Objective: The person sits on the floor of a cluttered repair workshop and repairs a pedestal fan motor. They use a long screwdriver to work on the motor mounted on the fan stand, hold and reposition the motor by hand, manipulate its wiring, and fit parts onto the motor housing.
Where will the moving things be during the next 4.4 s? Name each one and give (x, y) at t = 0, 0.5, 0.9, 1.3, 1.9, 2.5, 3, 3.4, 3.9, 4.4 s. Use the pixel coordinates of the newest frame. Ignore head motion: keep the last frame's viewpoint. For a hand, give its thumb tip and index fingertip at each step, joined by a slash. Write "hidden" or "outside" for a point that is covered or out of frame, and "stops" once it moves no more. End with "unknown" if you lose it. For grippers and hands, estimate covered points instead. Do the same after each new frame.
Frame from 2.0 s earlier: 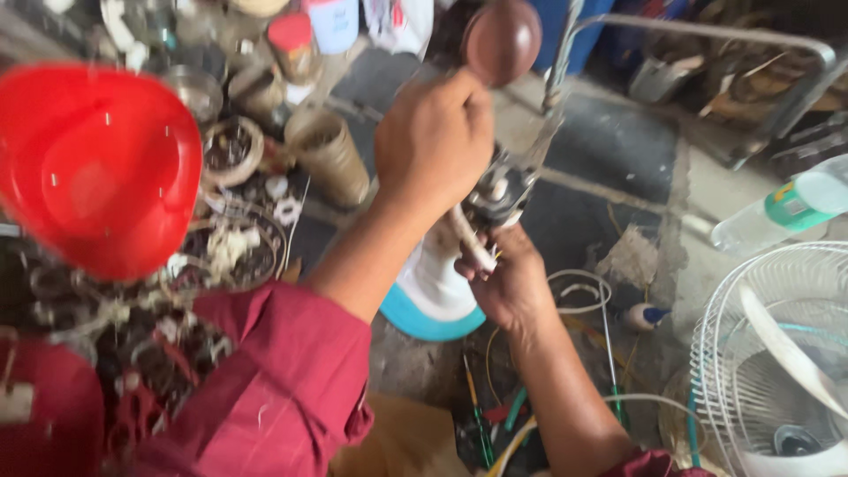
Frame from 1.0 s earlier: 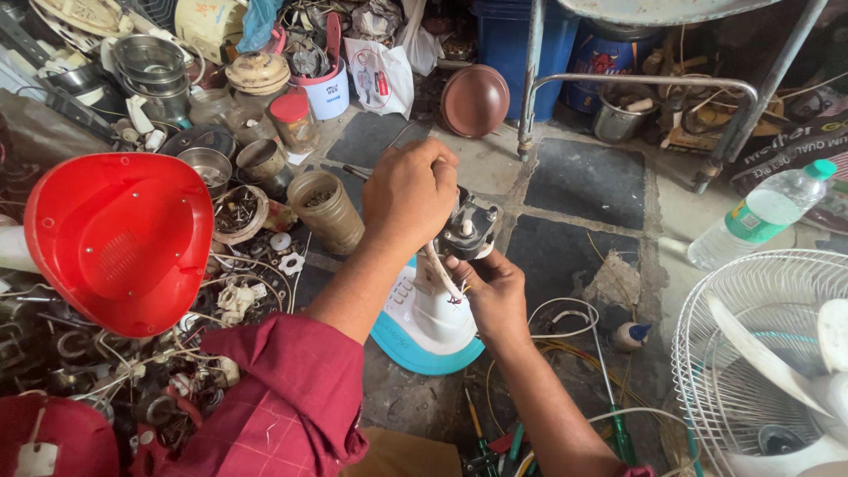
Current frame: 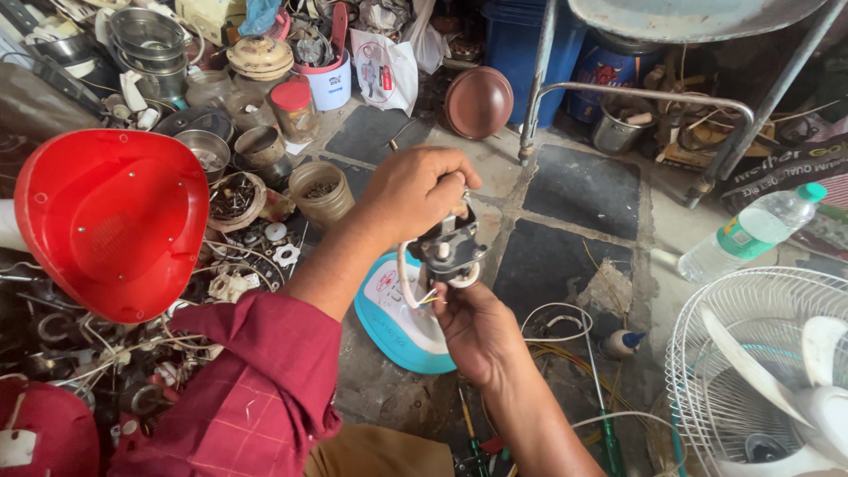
fan with bare motor on white and blue stand: (447, 245) (450, 244) (456, 240) (446, 228) (404, 195) (382, 160) (385, 175) (377, 180) (338, 200) (335, 220)
left hand: (460, 176)/(469, 182) (460, 174)/(469, 181) (451, 164)/(462, 158) (413, 260)/(405, 183) (416, 208)/(362, 145) (366, 193)/(329, 125) (411, 229)/(323, 145) (404, 209)/(310, 154) (377, 221)/(283, 173) (378, 248)/(287, 196)
right hand: (460, 274)/(449, 270) (468, 271)/(456, 269) (492, 272)/(473, 268) (497, 261)/(487, 277) (457, 222)/(455, 238) (437, 172)/(439, 197) (443, 182)/(444, 206) (438, 184)/(442, 211) (408, 211)/(402, 233) (452, 269)/(441, 264)

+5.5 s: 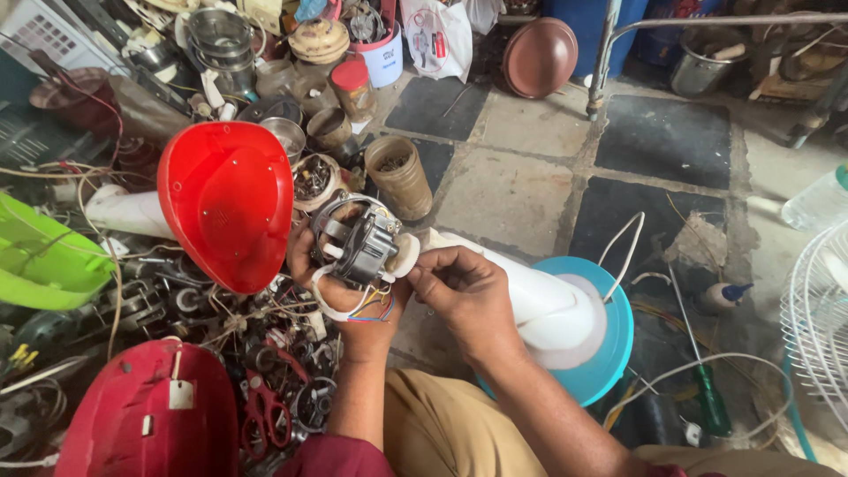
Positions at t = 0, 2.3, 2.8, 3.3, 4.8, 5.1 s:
fan with bare motor on white and blue stand: (358, 245) (622, 265) (711, 233) (730, 231) (692, 266) (685, 246)
left hand: (415, 252)/(313, 238) (667, 288)/(665, 258) (425, 323)/(422, 314) (431, 318)/(427, 312) (802, 235)/(758, 179) (727, 209)/(685, 202)

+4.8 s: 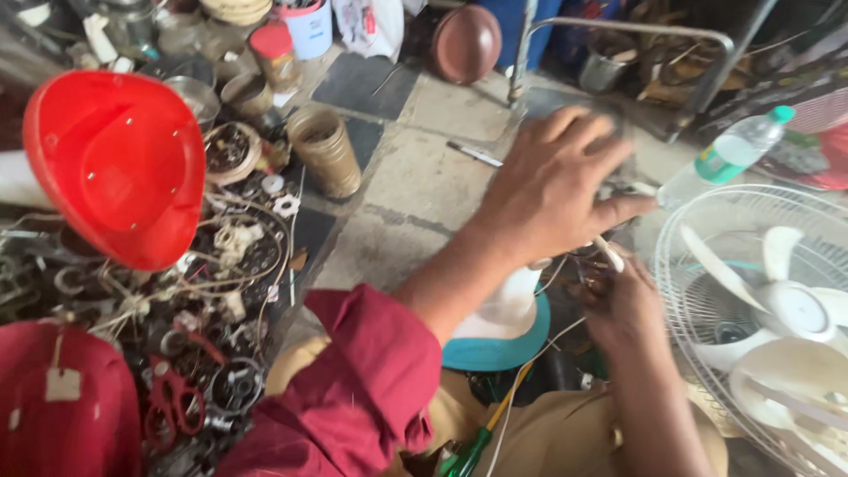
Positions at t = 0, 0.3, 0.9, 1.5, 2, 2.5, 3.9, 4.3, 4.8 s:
fan with bare motor on white and blue stand: (583, 238) (573, 217) (347, 164) (333, 178) (339, 181) (341, 184) (364, 160) (365, 162) (392, 149)
left hand: (650, 202)/(622, 156) (600, 180)/(570, 175) (305, 115)/(329, 126) (317, 184)/(318, 124) (357, 213)/(342, 132) (352, 212)/(340, 134) (385, 184)/(361, 122) (376, 188)/(359, 127) (401, 176)/(387, 115)
right hand: (611, 255)/(605, 249) (571, 225)/(567, 224) (391, 187)/(388, 187) (371, 201)/(369, 200) (376, 202)/(373, 202) (366, 212)/(370, 203) (394, 184)/(390, 179) (393, 185)/(391, 180) (418, 176)/(416, 168)

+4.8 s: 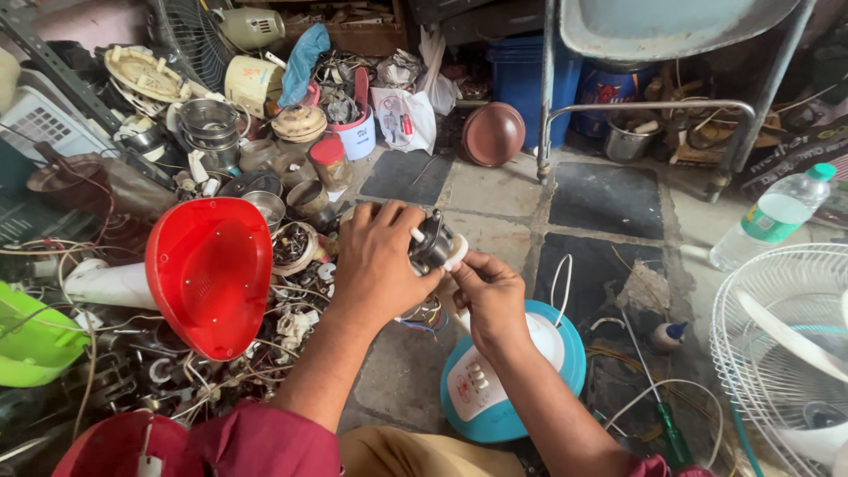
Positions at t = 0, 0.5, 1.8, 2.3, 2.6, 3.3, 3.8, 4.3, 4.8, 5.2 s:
fan with bare motor on white and blue stand: (431, 245) (427, 248) (365, 247) (365, 246) (367, 247) (369, 248) (370, 247) (365, 249) (356, 247) (356, 247)
left hand: (440, 269)/(424, 220) (435, 267)/(417, 215) (381, 264)/(364, 218) (381, 267)/(363, 218) (382, 266)/(362, 218) (384, 268)/(363, 218) (385, 266)/(365, 218) (384, 270)/(363, 223) (365, 270)/(348, 238) (363, 270)/(345, 245)
right hand: (455, 265)/(454, 257) (452, 263)/(454, 254) (396, 268)/(408, 252) (395, 268)/(406, 252) (398, 266)/(405, 252) (401, 265)/(399, 263) (398, 268)/(403, 263) (394, 271)/(400, 269) (509, 301)/(510, 285) outside

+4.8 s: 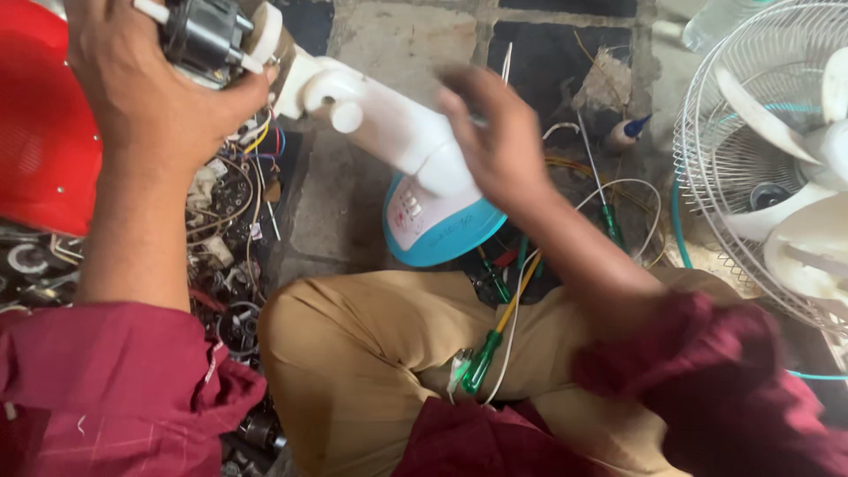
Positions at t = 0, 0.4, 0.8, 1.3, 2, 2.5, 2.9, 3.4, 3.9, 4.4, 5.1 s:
screwdriver with green handle and yellow sleeve: (494, 278) (494, 278) (494, 278) (444, 219) (364, 125) (343, 119) (345, 115) (341, 115) (341, 113) (341, 118) (365, 121)
left hand: (236, 76)/(180, 18) (235, 78)/(183, 34) (236, 70)/(183, 16) (262, 56)/outside (261, 54)/outside (257, 58)/outside (256, 59)/outside (259, 62)/outside (257, 58)/outside (256, 62)/outside (269, 64)/outside
right hand: (446, 101)/(447, 78) (494, 307)/(492, 297) (481, 249)/(495, 245) (506, 214)/(521, 213) (382, 158)/(376, 122) (360, 156)/(356, 125) (357, 153)/(354, 118) (356, 155)/(355, 122) (356, 155)/(355, 121) (357, 155)/(356, 128) (377, 147)/(374, 139)

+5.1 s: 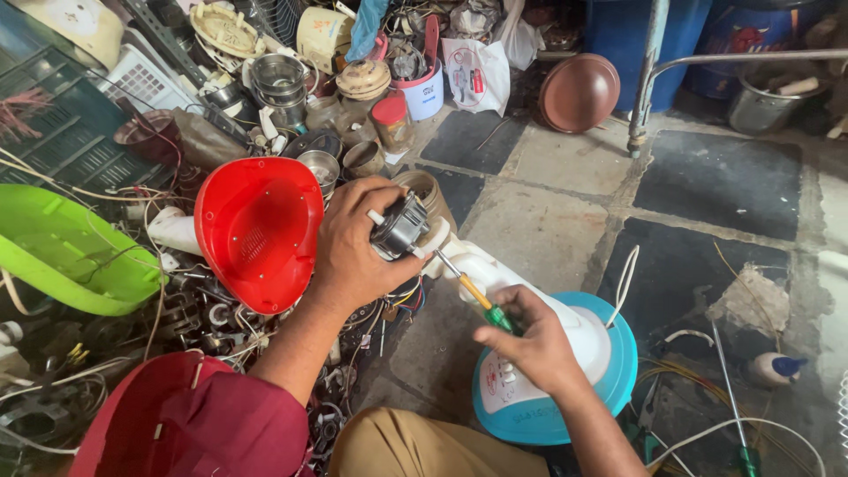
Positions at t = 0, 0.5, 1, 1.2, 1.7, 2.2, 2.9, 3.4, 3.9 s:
fan with bare motor on white and blue stand: (400, 227) (405, 226) (407, 231) (403, 228) (403, 230) (408, 228) (406, 234) (410, 234) (418, 233)
screwdriver with green handle and yellow sleeve: (485, 303) (489, 303) (492, 301) (490, 302) (486, 305) (491, 303) (488, 310) (493, 309) (503, 308)
left hand: (427, 249)/(401, 194) (431, 249)/(407, 191) (431, 252)/(412, 194) (427, 251)/(406, 194) (426, 253)/(405, 195) (432, 251)/(412, 193) (432, 257)/(410, 198) (433, 258)/(416, 197) (437, 256)/(420, 196)
right hand: (491, 318)/(491, 308) (485, 323)/(504, 318) (499, 316)/(505, 310) (499, 317)/(498, 312) (490, 326)/(496, 314) (493, 325)/(506, 317) (495, 322)/(496, 327) (502, 317)/(499, 314) (511, 316)/(508, 327)

